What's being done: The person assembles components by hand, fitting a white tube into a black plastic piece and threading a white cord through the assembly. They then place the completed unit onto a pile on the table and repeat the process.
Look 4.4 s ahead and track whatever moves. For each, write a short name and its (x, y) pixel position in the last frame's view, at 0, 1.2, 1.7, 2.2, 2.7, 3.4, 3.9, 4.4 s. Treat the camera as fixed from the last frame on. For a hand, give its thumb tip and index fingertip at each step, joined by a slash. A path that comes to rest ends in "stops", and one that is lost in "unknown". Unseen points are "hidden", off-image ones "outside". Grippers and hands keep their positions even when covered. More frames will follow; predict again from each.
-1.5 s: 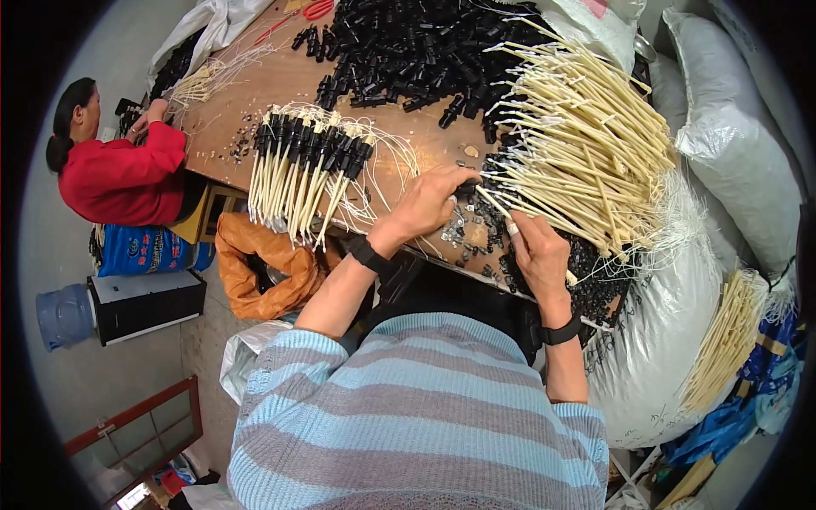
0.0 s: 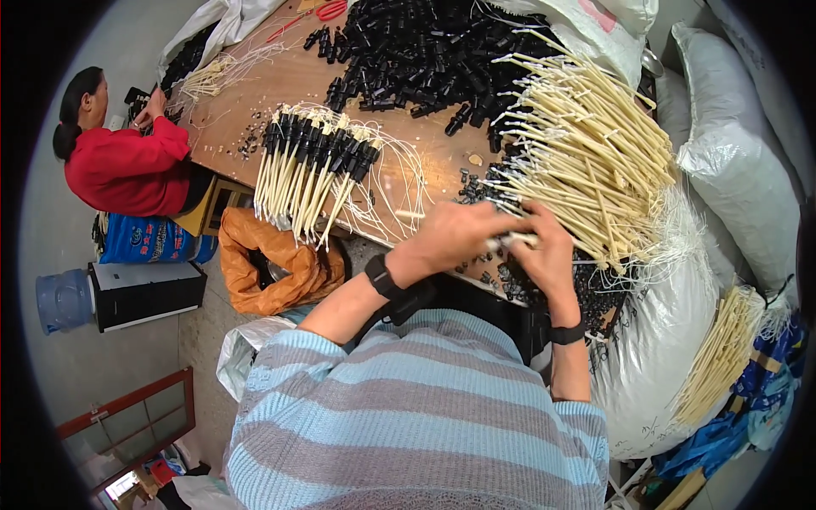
cream tube with white cord: (464, 226) (460, 220) (454, 213) (470, 233) (473, 236) (468, 219) (466, 228) (464, 228)
black plastic piece: (500, 237) (480, 221) (478, 212) (485, 236) (490, 232) stops
left hand: (486, 241)/(509, 222) (459, 227)/(481, 210) (462, 220)/(479, 203) (467, 242)/(491, 224) (472, 235)/(479, 234) (494, 216)/(517, 192) (489, 222)/(498, 205) (480, 232)/(494, 216)
right hand: (523, 240)/(520, 214) (501, 232)/(500, 225) (510, 233)/(509, 222) (493, 243)/(492, 228) (491, 243)/(490, 236) (502, 226)/(500, 224) (507, 229)/(505, 226) (502, 241)/(506, 229)

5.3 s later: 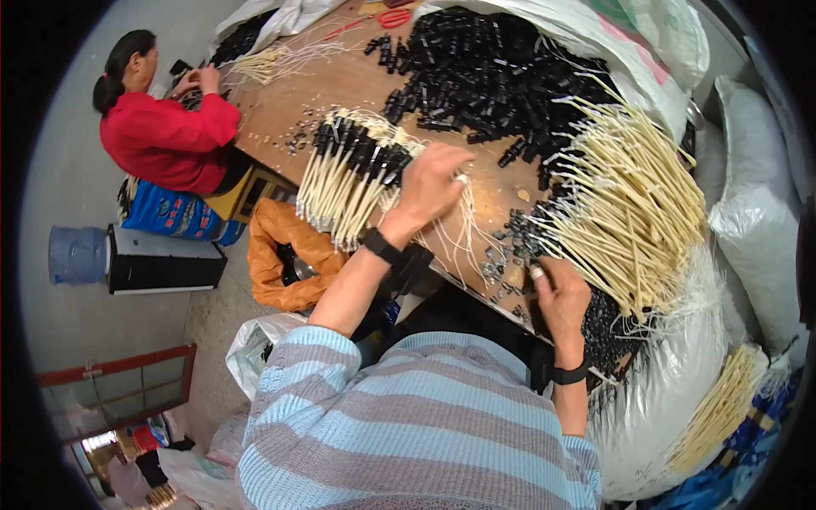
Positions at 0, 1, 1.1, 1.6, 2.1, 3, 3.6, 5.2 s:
cream tube with white cord: hidden (560, 271) (558, 282) (469, 230) (493, 248) (478, 255) (489, 269) (498, 249)
black plastic piece: hidden (504, 215) (512, 233) (498, 221) (512, 245) (518, 264) hidden (533, 264)
left hand: (457, 176)/(468, 153) (485, 217)/(507, 215) (492, 227)/(511, 232) (498, 239)/(512, 230) (502, 252)/(519, 231) (501, 267)/(526, 254) (510, 270)/(518, 268) (524, 270)/(544, 251)
right hand: (539, 269)/(544, 261) (554, 283)/(553, 266) (547, 284)/(548, 263) (596, 283)/(596, 294) (533, 277)/(532, 269) (535, 274)/(538, 263) (521, 283)/(522, 274) (554, 276)/(552, 268)

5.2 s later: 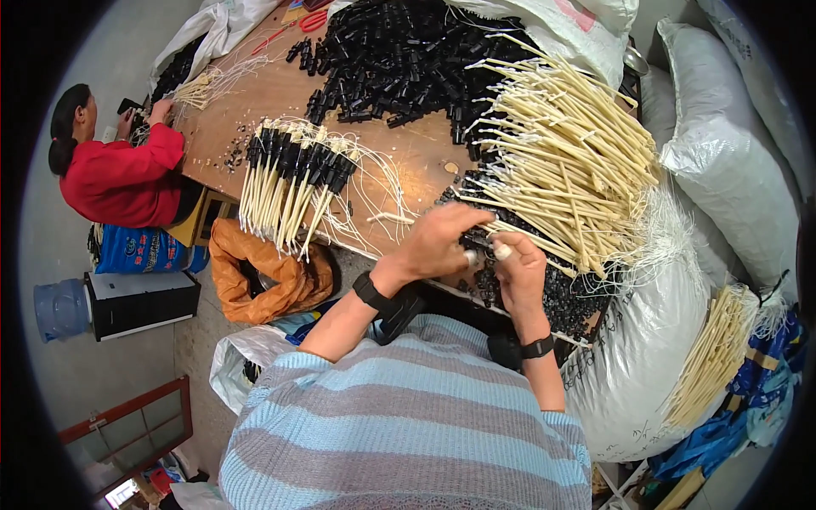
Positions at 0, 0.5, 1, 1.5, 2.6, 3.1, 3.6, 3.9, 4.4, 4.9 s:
cream tube with white cord: (436, 226) (423, 233) (407, 227) (313, 205) (316, 216) stops
black plastic piece: (474, 235) (464, 237) (392, 197) (317, 160) (338, 176) stops
cream tube with white cord: hidden hidden hidden hidden (513, 242) (505, 227) (496, 257) (460, 236) (434, 238) (426, 241)
black plastic piece: hidden hidden hidden hidden (441, 176) (442, 185) (454, 228) (455, 226) (457, 223) (462, 240)
left hand: (464, 243)/(481, 220) (452, 240)/(468, 222) (451, 242)/(459, 234) (305, 164)/(303, 149) (395, 206)/(409, 189) (438, 182)/(454, 174) (444, 224)/(467, 219) (472, 252)/(492, 249) (461, 242)/(465, 224) (443, 246)/(463, 231)
right hand: (495, 243)/(492, 236) (486, 258)/(475, 233) (467, 244)/(469, 233) (463, 214)/(456, 204) (539, 260)/(540, 249) (534, 248)/(537, 243) (501, 269)/(495, 244) (511, 248)/(514, 217) (471, 257)/(476, 246) (485, 250)/(486, 243)

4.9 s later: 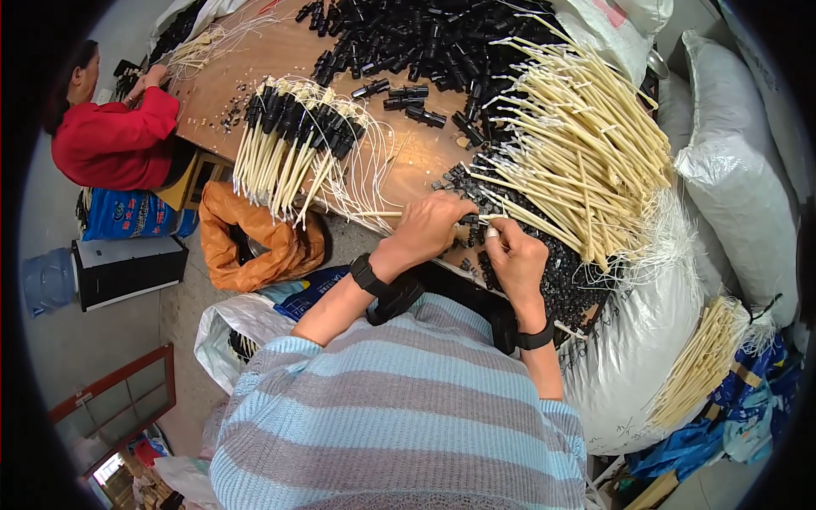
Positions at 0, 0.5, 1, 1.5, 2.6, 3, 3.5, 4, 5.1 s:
cream tube with white cord: (431, 215) (433, 216) (445, 240) (458, 222) (438, 221) (431, 210) (425, 218) (423, 221) hidden
black plastic piece: (468, 218) (469, 229) (470, 240) (474, 227) (471, 218) (470, 215) (464, 215) (472, 222) hidden
left hand: (448, 222)/(470, 209) (457, 224)/(477, 212) (422, 185)/(433, 173) (447, 191)/(457, 181) (471, 214)/(495, 185) (470, 215)/(481, 194) (466, 211)/(473, 202) (467, 227)/(483, 211) (375, 134)/(388, 105)
right hand: (492, 230)/(492, 224) (480, 232)/(482, 226) (491, 235)/(489, 229) (492, 221)/(490, 226) (485, 220)/(483, 225) (485, 222)/(480, 220) (480, 231)/(480, 224) (497, 242)/(489, 221) (486, 222)/(492, 207)

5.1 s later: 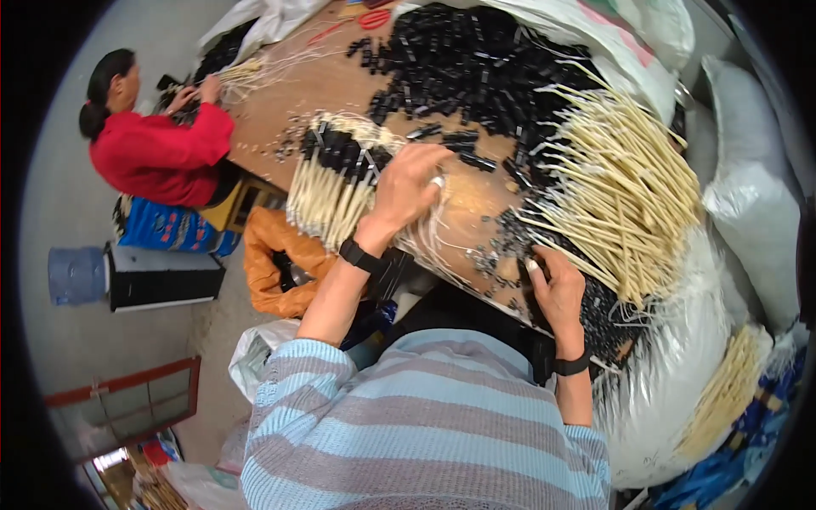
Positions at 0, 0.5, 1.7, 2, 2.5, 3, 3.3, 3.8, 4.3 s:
cream tube with white cord: hidden (374, 219) (448, 240) (447, 241) (390, 227) (378, 222) stops
black plastic piece: hidden (400, 185) (489, 236) (492, 236) (427, 198) (406, 184) stops
cream tube with white cord: hidden hidden hidden hidden hidden hidden (573, 262) (545, 243) (550, 277)
black plastic piece: hidden (504, 209) (504, 209) (504, 209) (504, 209) (504, 209) (512, 212) (484, 213) (507, 252)
left hand: (433, 177)/(446, 150) (479, 201)/(492, 191) (482, 246)/(504, 222) (481, 244)/(500, 221) (426, 207)/(433, 185) (458, 204)/(478, 185) (499, 210)/(515, 200) (468, 223)/(492, 202) (491, 243)/(509, 240)
right hand: (533, 265)/(539, 251) (591, 277)/(596, 271) (517, 249)/(515, 236) (517, 252)/(519, 244) (516, 247)/(507, 239) (542, 267)/(545, 260) (595, 284)/(598, 280) (569, 270)/(568, 251) (559, 282)/(567, 255)

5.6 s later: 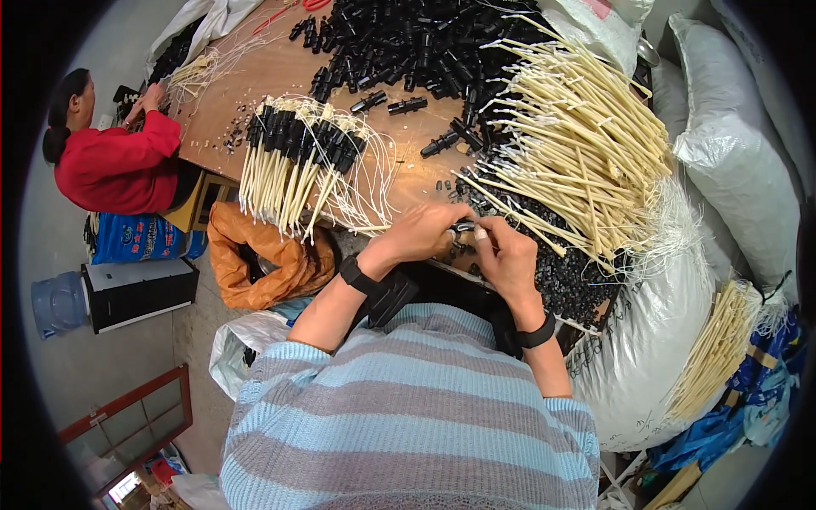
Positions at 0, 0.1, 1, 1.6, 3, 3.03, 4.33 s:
cream tube with white cord: (414, 229) (427, 236) (435, 235) (426, 225) (431, 218) (431, 218) (411, 212)
black plastic piece: (463, 228) (463, 229) (465, 240) (472, 228) (472, 229) (473, 229) (461, 205)
left hand: (444, 233)/(468, 214) (446, 239)/(470, 218) (427, 184)/(445, 171) (467, 217)/(491, 197) (464, 222)/(479, 207) (463, 221)/(478, 207) (443, 210)/(448, 196)
right hand: (479, 233)/(480, 223) (472, 239)/(470, 227) (485, 235)/(481, 232) (479, 223)/(474, 219) (485, 226)/(487, 220) (485, 225)/(487, 219) (482, 221)/(489, 205)

